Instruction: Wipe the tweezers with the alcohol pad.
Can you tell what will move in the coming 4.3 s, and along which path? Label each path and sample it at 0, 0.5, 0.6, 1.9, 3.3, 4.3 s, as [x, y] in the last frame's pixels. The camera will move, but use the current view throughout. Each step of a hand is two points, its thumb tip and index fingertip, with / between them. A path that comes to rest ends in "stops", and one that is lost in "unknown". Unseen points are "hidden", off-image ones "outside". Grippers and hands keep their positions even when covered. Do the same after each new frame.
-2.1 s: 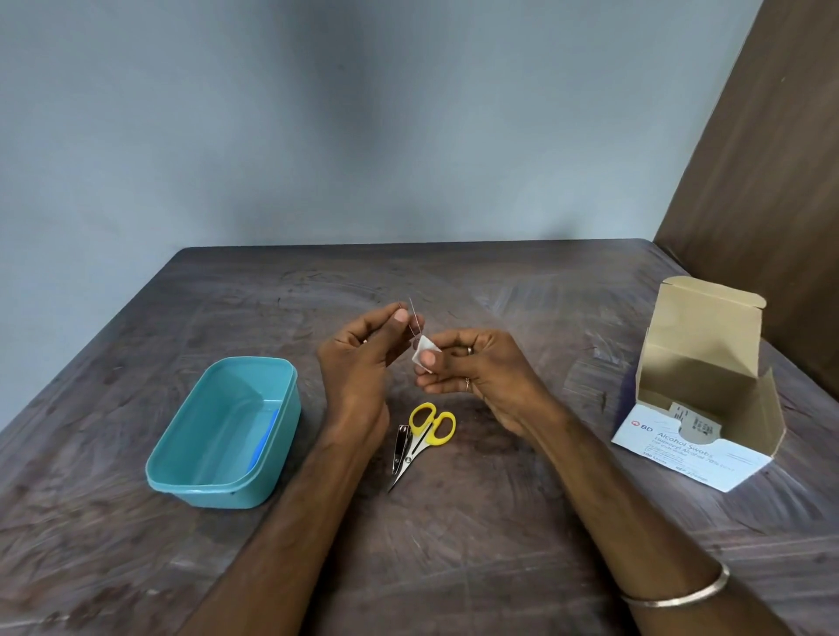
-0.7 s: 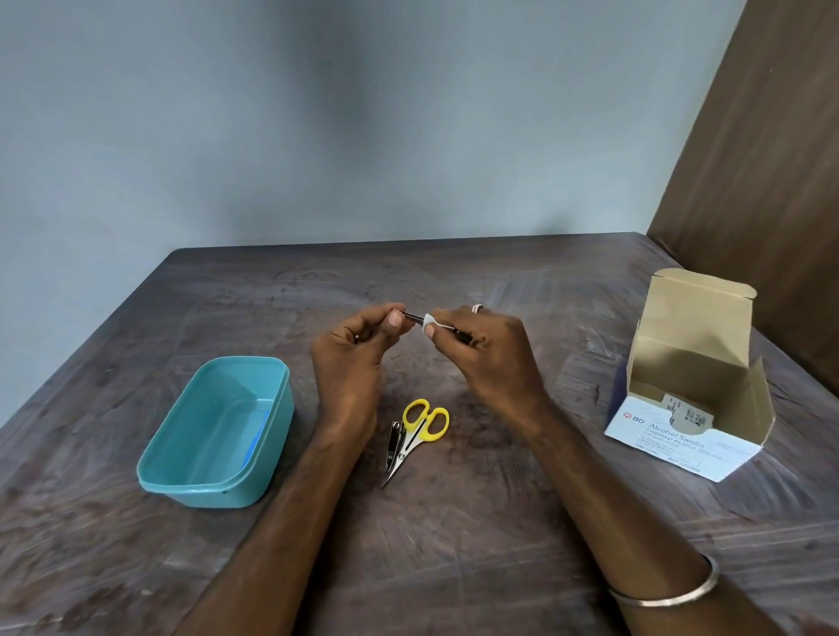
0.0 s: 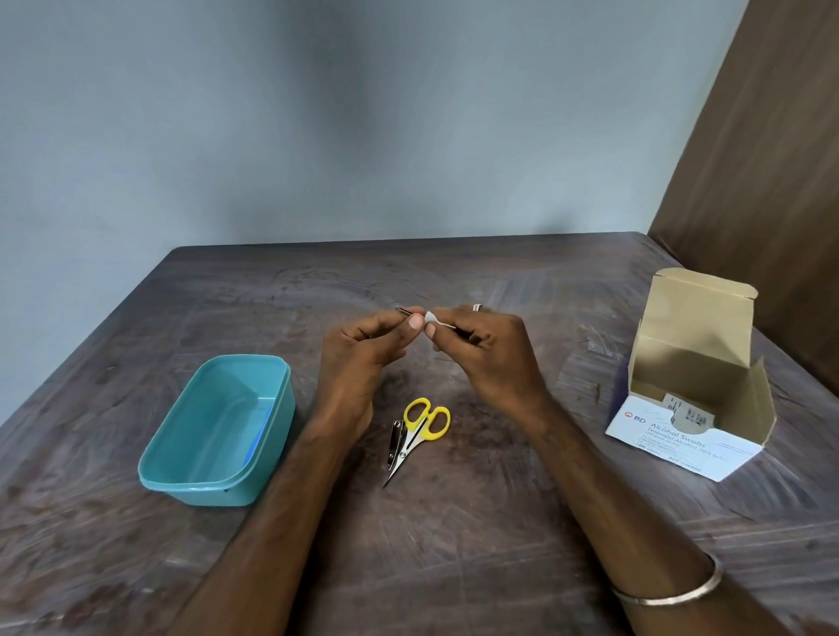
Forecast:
metal tweezers: [430, 323] [399, 322] [400, 328] [437, 335] stops
white alcohol pad: [430, 317] [454, 303] [454, 306] [442, 317] [453, 310] [450, 312]
left hand: [421, 319]/[425, 312] [392, 312]/[399, 295] [400, 319]/[404, 291] [443, 344]/[431, 318] [446, 347]/[439, 342] [445, 347]/[440, 345]
right hand: [432, 322]/[423, 303] [453, 308]/[451, 297] [453, 310]/[459, 298] [439, 317]/[430, 322] [438, 314]/[447, 330] [437, 316]/[441, 330]

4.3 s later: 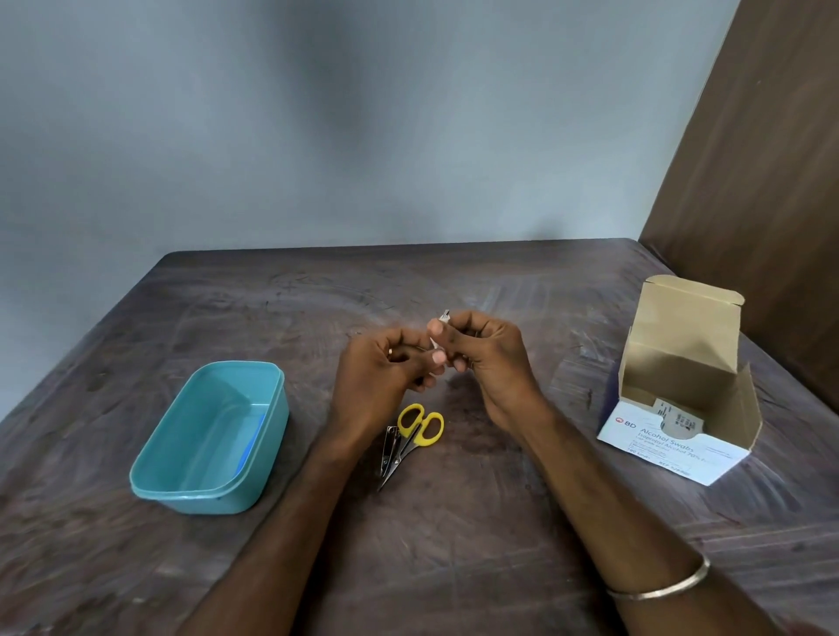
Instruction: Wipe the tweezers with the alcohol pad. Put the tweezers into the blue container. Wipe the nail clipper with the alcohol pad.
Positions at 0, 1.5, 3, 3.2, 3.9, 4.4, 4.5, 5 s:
metal tweezers: [437, 344] [283, 336] [249, 442] stops
white alcohol pad: [443, 319] [435, 336] [437, 339] [437, 341] [438, 328] hidden hidden hidden
metal nail clipper: [388, 449] [388, 449] [388, 449] [383, 463] [398, 390] [409, 343] stops
left hand: [439, 352]/[434, 350] [279, 345]/[283, 350] [406, 432]/[375, 446] [407, 436]/[383, 442] [414, 337]/[420, 352] [410, 348]/[427, 349] [407, 344]/[426, 347] [408, 335]/[422, 355]
right hand: [430, 323]/[434, 336] [436, 333]/[434, 315] [435, 334]/[437, 331] [433, 336]/[436, 333] [422, 336]/[425, 310] [426, 337]/[425, 327] [426, 337]/[424, 328] [419, 346]/[419, 336]

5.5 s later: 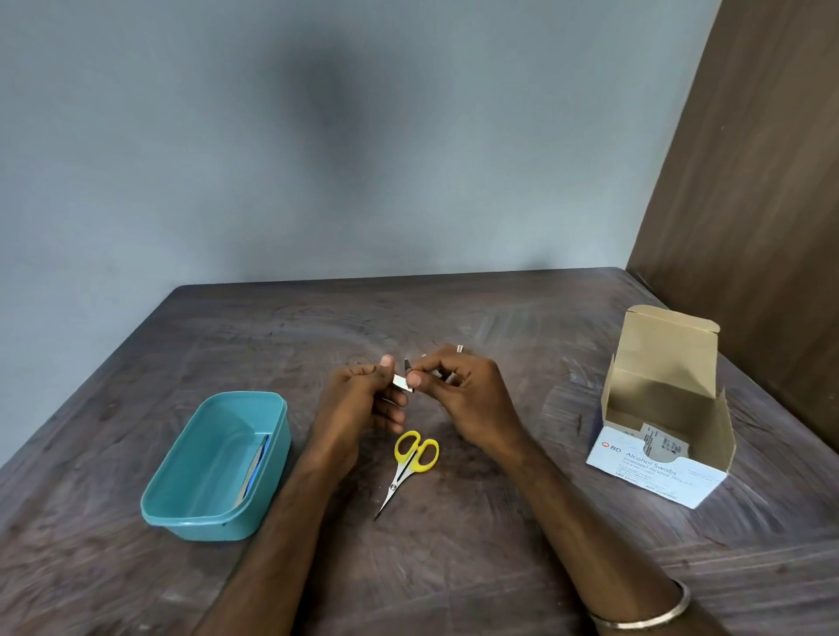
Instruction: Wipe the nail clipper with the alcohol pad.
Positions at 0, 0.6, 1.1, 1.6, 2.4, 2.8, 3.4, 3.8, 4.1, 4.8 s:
metal nail clipper: [402, 380] [426, 360] [421, 357] [411, 356] [413, 369] [412, 362] [417, 362] [411, 362] [411, 364] [419, 369]
left hand: [390, 357]/[407, 386] [414, 359]/[419, 356] [414, 371]/[422, 351] [401, 372]/[408, 350] [410, 378]/[420, 356] [405, 374]/[413, 353] [406, 374]/[417, 356] [402, 373]/[411, 357] [408, 374]/[416, 355] [423, 374]/[438, 369]
right hand: [410, 377]/[410, 375] [433, 349]/[427, 354] [428, 351]/[419, 356] [430, 356]/[433, 354] [423, 359]/[422, 364] [428, 353]/[416, 356] [433, 344]/[419, 361] [424, 356]/[418, 360] [421, 358]/[421, 363] [427, 354]/[428, 357]

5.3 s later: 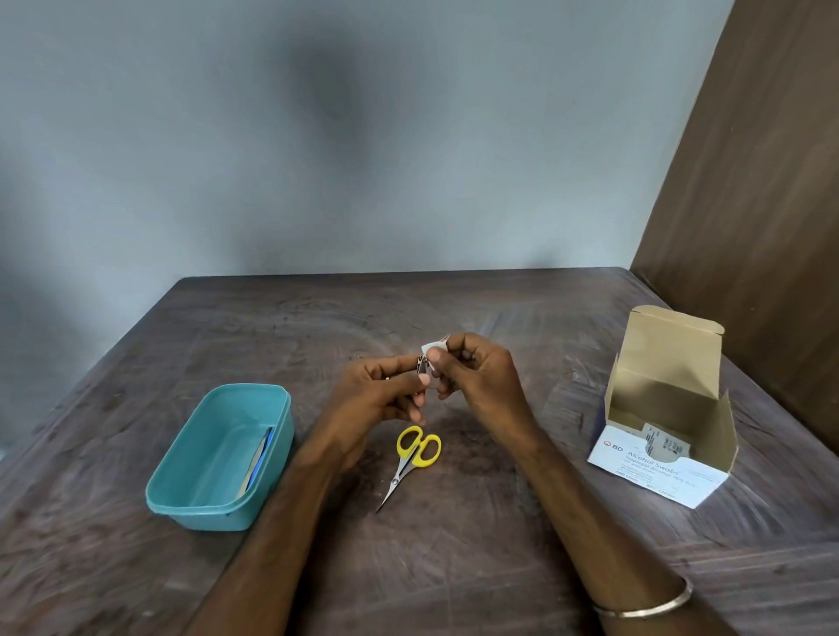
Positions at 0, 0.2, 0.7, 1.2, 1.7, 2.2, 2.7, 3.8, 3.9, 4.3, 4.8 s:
white alcohol pad: [434, 350] [439, 345] [446, 342] [430, 352] [422, 369] [425, 380] [421, 375] [427, 367] [425, 367] [421, 377] [420, 379]
left hand: [427, 381]/[439, 372] [426, 380]/[438, 370] [428, 382]/[434, 355] [416, 370]/[416, 363] [411, 375]/[411, 361] [404, 374]/[409, 362] [406, 377]/[410, 367] [404, 372]/[412, 355] [402, 370]/[412, 354] [396, 364]/[401, 348] [407, 366]/[414, 353]
right hand: [432, 351]/[430, 351] [439, 342]/[431, 356] [447, 337]/[435, 357] [434, 352]/[434, 340] [416, 376]/[413, 375] [419, 378]/[420, 382] [416, 373]/[425, 385] [420, 365]/[416, 375] [419, 364]/[415, 375] [416, 378]/[415, 372] [415, 380]/[417, 374]

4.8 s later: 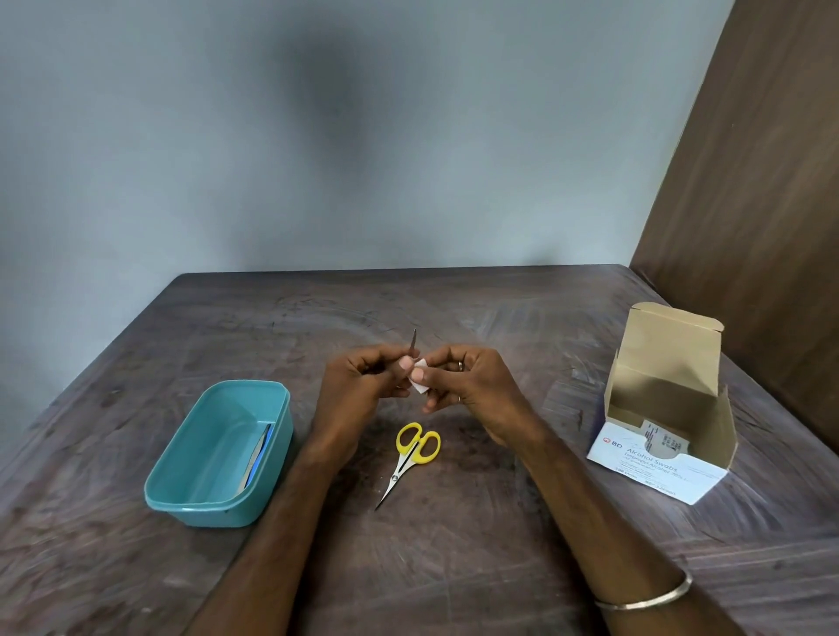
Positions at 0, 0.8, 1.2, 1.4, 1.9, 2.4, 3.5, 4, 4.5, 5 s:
white alcohol pad: [419, 375] [417, 377] [421, 375] [425, 374] [421, 380] [417, 379] [421, 376] [417, 374] [421, 366] [422, 355]
left hand: [407, 363]/[413, 349] [403, 355]/[408, 360] [409, 360]/[413, 368] [409, 360]/[414, 368] [399, 361]/[402, 354] [403, 358]/[402, 356] [404, 374]/[409, 357] [399, 371]/[404, 354] [397, 355]/[401, 348] [386, 350]/[392, 351]
right hand: [414, 377]/[417, 370] [411, 374]/[411, 377] [412, 373]/[421, 387] [420, 379]/[424, 387] [416, 377]/[417, 374] [412, 370]/[418, 368] [414, 369]/[422, 380] [411, 365]/[419, 377] [416, 361]/[422, 368] [426, 351]/[418, 356]

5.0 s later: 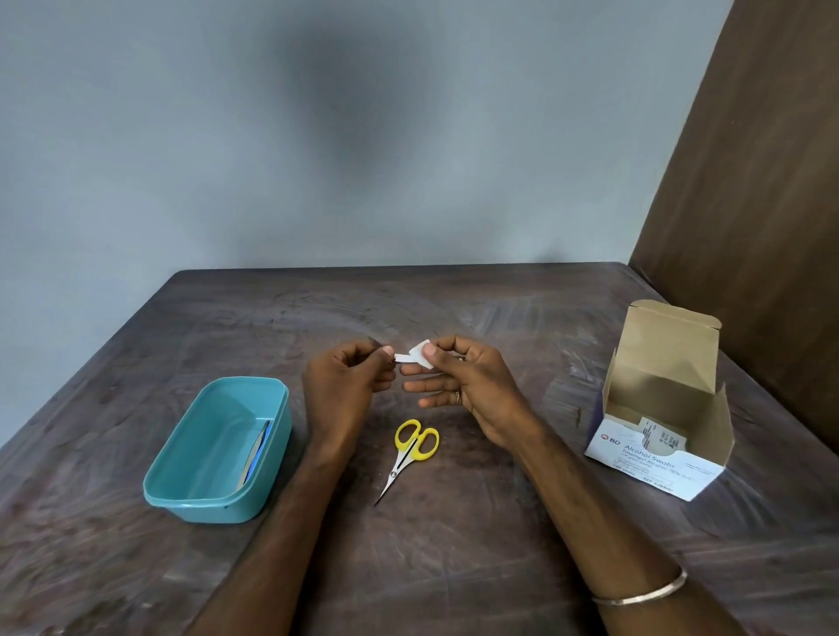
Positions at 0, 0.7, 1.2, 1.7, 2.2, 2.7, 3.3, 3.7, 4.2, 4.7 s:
white alcohol pad: [421, 353] [439, 347] [424, 366] [420, 365] [423, 367] [424, 363] [425, 372] [411, 386] stops
metal nail clipper: [402, 358] [418, 359] [419, 387] [424, 390] [422, 385] [424, 387] [419, 382] [414, 366] [416, 365] [423, 359]
left hand: [385, 347]/[391, 348] [403, 353]/[410, 349] [412, 386]/[420, 381] [416, 389]/[422, 386] [416, 381]/[425, 377] [419, 383]/[425, 385] [416, 383]/[424, 382] [404, 388]/[414, 379] [406, 381]/[414, 376] [423, 368]/[423, 359]
right hand: [425, 349]/[417, 354] [441, 343]/[431, 343] [424, 361]/[419, 367] [421, 356]/[417, 354] [423, 364]/[419, 354] [425, 362]/[419, 365] [424, 370]/[413, 362] [412, 385]/[405, 362] [414, 385]/[402, 352] [412, 381]/[404, 343]

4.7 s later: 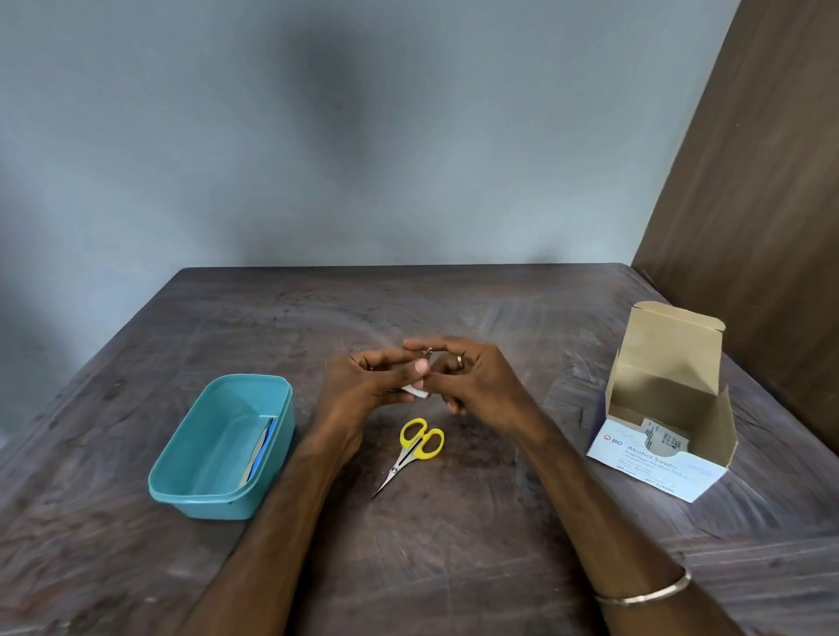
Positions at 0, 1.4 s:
white alcohol pad: [416, 389] [413, 371]
metal nail clipper: [426, 358] [401, 359]
left hand: [426, 367]/[426, 358] [402, 350]/[401, 357]
right hand: [415, 379]/[407, 342] [414, 367]/[416, 359]

